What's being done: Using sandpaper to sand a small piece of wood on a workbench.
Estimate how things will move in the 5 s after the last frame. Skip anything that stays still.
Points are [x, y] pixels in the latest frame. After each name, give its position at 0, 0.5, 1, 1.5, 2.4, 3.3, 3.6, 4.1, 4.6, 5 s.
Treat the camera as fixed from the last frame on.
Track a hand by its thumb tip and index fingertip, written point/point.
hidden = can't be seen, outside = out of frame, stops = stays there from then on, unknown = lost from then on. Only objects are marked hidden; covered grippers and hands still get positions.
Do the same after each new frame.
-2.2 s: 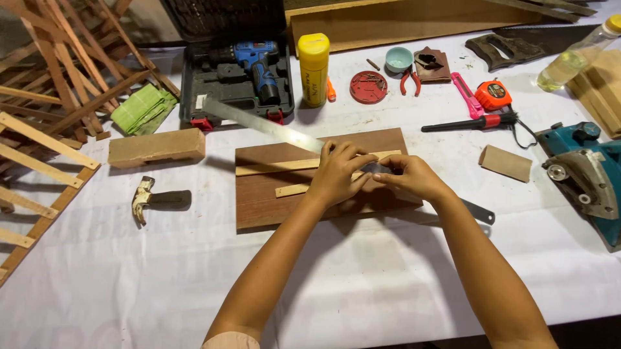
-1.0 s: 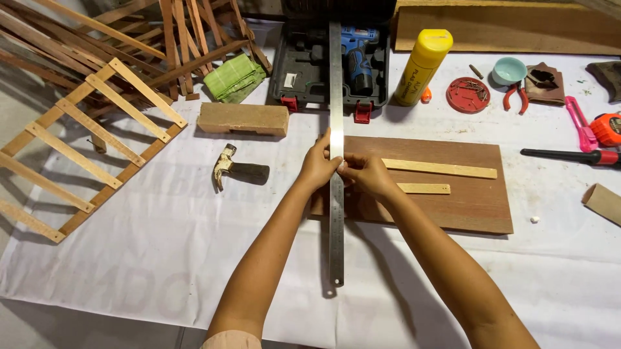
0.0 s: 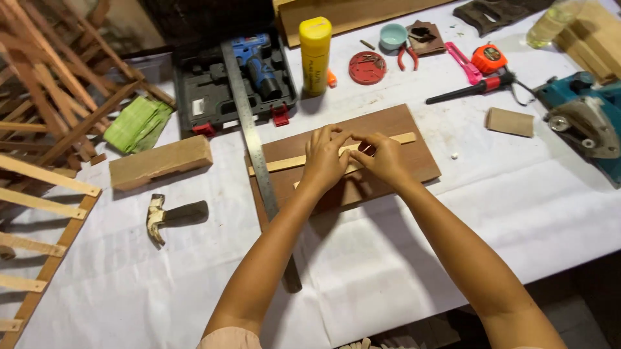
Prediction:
long thin wooden strip: [333, 154] [333, 154] [333, 154] [333, 154] [338, 156] [319, 147] stops
small white chalk piece: [454, 155] [454, 147] [431, 136] [405, 124] [301, 163] hidden hidden hidden [266, 149] [265, 152]
left hand: [349, 152]/[350, 134] [441, 151]/[446, 144] [438, 142]/[437, 144] [400, 126]/[398, 120] [266, 172]/[260, 154] [275, 178]/[268, 163] [280, 179]/[267, 160] [278, 176]/[259, 154] stops
right hand: [353, 154]/[353, 137] [446, 155]/[447, 144] [443, 148]/[444, 142] [401, 126]/[399, 121] [298, 167]/[298, 156] [287, 165]/[283, 158] [284, 167]/[282, 158] [277, 159]/[275, 152] [269, 152]/[269, 144] [267, 151]/[270, 144]

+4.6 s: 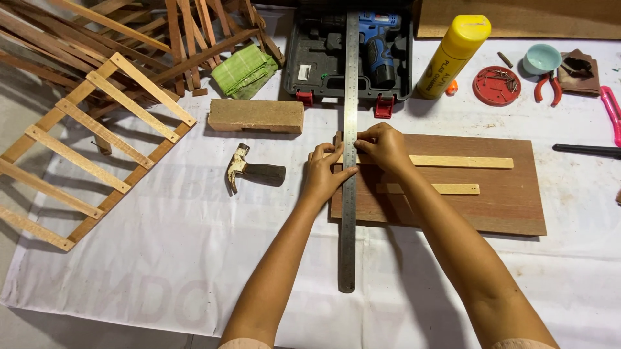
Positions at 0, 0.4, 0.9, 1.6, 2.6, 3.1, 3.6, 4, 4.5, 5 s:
long thin wooden strip: [426, 161] [426, 161] [426, 161] [426, 161] [419, 157] [416, 156] [417, 155] [417, 155] [417, 155] [425, 174]
small white chalk piece: [357, 142] [354, 143] [355, 142] hidden [378, 143] [359, 150] hidden hidden hidden hidden
left hand: [357, 171]/[344, 145] [358, 172]/[349, 145] [358, 171]/[349, 144] [358, 168]/[347, 142] [357, 166]/[343, 136] [359, 177]/[341, 164] [357, 172]/[343, 161] [355, 176]/[340, 148] [353, 178]/[338, 143] [354, 180]/[350, 152]
right hand: [356, 144]/[359, 136] [354, 143]/[359, 136] [355, 142]/[358, 134] [372, 146]/[366, 138] [378, 144]/[375, 137] [366, 155]/[359, 145] [359, 154]/[352, 146] [359, 152]/[348, 144] [354, 152]/[346, 143] [369, 155]/[367, 147]

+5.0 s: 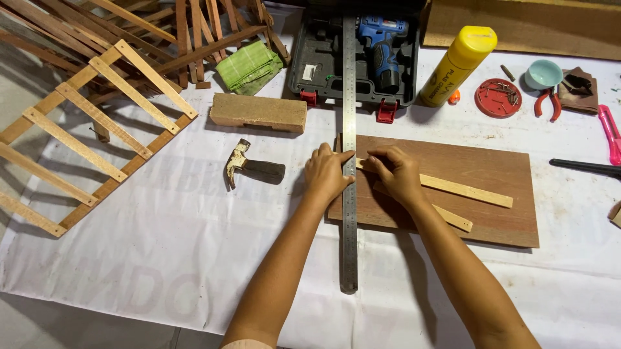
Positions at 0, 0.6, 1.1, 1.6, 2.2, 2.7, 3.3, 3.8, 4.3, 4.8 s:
long thin wooden strip: [425, 181] [422, 171] [423, 165] [423, 163] [421, 165] [421, 165] [421, 165] [421, 165] [416, 167] [413, 169]
small white chalk piece: hidden hidden [367, 150] [362, 154] [355, 158] [362, 155] hidden hidden hidden hidden
left hand: [354, 183]/[352, 154] [356, 182]/[354, 155] [355, 184]/[355, 157] [353, 182]/[352, 156] [355, 183]/[353, 157] [354, 181]/[351, 156] [348, 182]/[351, 157] [351, 180]/[346, 150] [339, 165]/[336, 153] [342, 165]/[338, 164]
right hand: [371, 158]/[369, 150] [369, 153]/[366, 146] [371, 151]/[368, 145] [367, 156]/[365, 149] [360, 166]/[357, 160] [369, 153]/[365, 147] [357, 155]/[364, 156] [370, 174]/[373, 167] [385, 163]/[380, 173] [340, 186]/[358, 184]

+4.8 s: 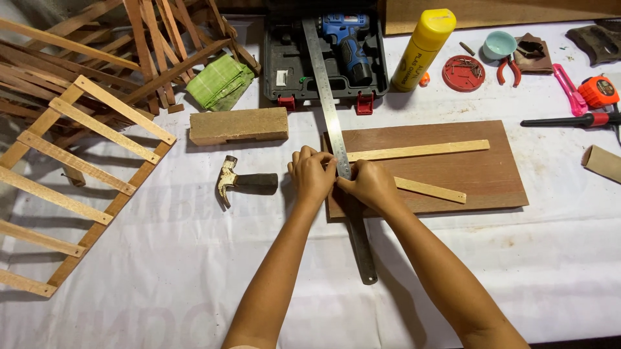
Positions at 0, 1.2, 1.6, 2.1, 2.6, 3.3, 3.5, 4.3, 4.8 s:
long steel ruler: [340, 151] [369, 147] stops
short wooden strip with holes: [418, 187] [418, 187] [418, 187] [418, 187] [421, 186] [441, 175] stops
left hand: [336, 161]/[332, 161] [383, 169]/[369, 150] [381, 171]/[367, 155] [379, 173]/[367, 155] [377, 170]/[367, 151] [376, 172]/[364, 154] [380, 173]/[368, 154] [365, 164]/[368, 140] [344, 162]/[350, 143]
right hand: [339, 182]/[355, 177] [391, 157]/[389, 151] [392, 160]/[391, 152] [391, 165]/[393, 154] [396, 188]/[393, 178] [411, 166]/[403, 161] [403, 157]/[392, 152] [387, 149]/[382, 137] [393, 145]/[386, 137]

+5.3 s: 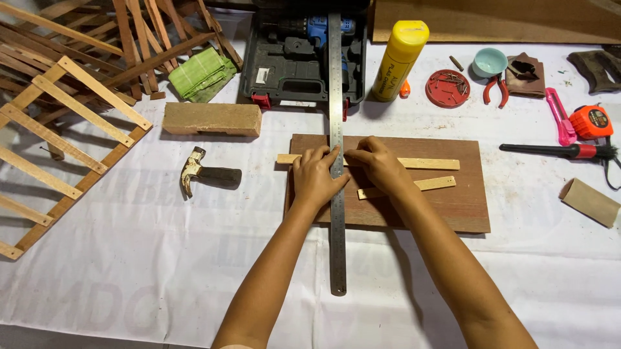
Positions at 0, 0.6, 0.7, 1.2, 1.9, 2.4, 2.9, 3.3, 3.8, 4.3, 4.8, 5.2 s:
small white chalk piece: hidden hidden hidden hidden hidden [346, 155] [343, 159] [344, 151] [362, 161] [381, 163] [402, 166] [420, 167]
left hand: [349, 176]/[338, 148] [348, 182]/[339, 153] [347, 184]/[339, 155] [349, 183]/[339, 155] [349, 180]/[337, 154] [341, 175]/[337, 154] [342, 177]/[338, 156] [343, 176]/[338, 155] [342, 172]/[333, 148] [342, 168]/[338, 152] [378, 172]/[379, 160] [422, 171]/[426, 160]
right hand: [354, 162]/[348, 151] [352, 158]/[349, 142] [352, 159]/[349, 142] [349, 158]/[346, 147] [347, 156]/[343, 147] [355, 161]/[351, 146] [350, 168]/[351, 161] [349, 154]/[356, 149] [375, 162]/[367, 161] [342, 178]/[345, 167] [402, 168]/[398, 159] [451, 172]/[451, 164]

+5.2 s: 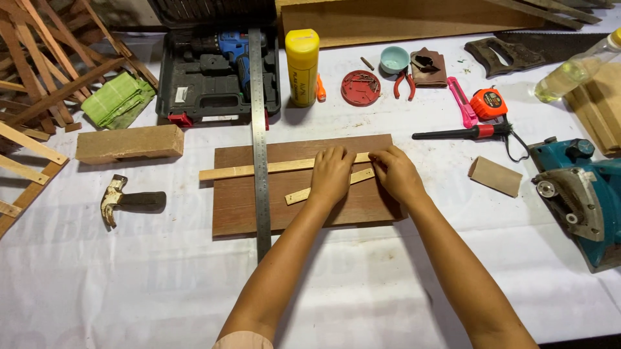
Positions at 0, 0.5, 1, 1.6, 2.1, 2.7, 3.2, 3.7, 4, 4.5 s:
long steel ruler: [260, 163] [267, 164] [258, 161] [258, 161] [258, 161] [257, 163] [245, 164] [248, 162] [250, 163] [247, 168]
long thin wooden strip: [290, 166] [295, 169] [261, 165] [250, 167] [258, 169] stops
small white chalk piece: [336, 163] [357, 162] [378, 160] stops
left hand: [350, 166]/[352, 155] [289, 164]/[291, 148] [250, 171]/[253, 159] [241, 174]/[239, 159] [248, 178]/[251, 161] [268, 169]/[267, 159] [257, 174]/[253, 164] [256, 171]/[253, 161] [258, 175]/[253, 153] [260, 179]/[261, 161]
right hand: [372, 163]/[371, 156] [342, 166]/[338, 155] [309, 162]/[307, 155] [297, 167]/[293, 158] [302, 166]/[300, 157] [261, 194]/[275, 173] [253, 198]/[267, 187] [253, 198]/[267, 186] [253, 199]/[264, 175] [252, 198]/[258, 179]

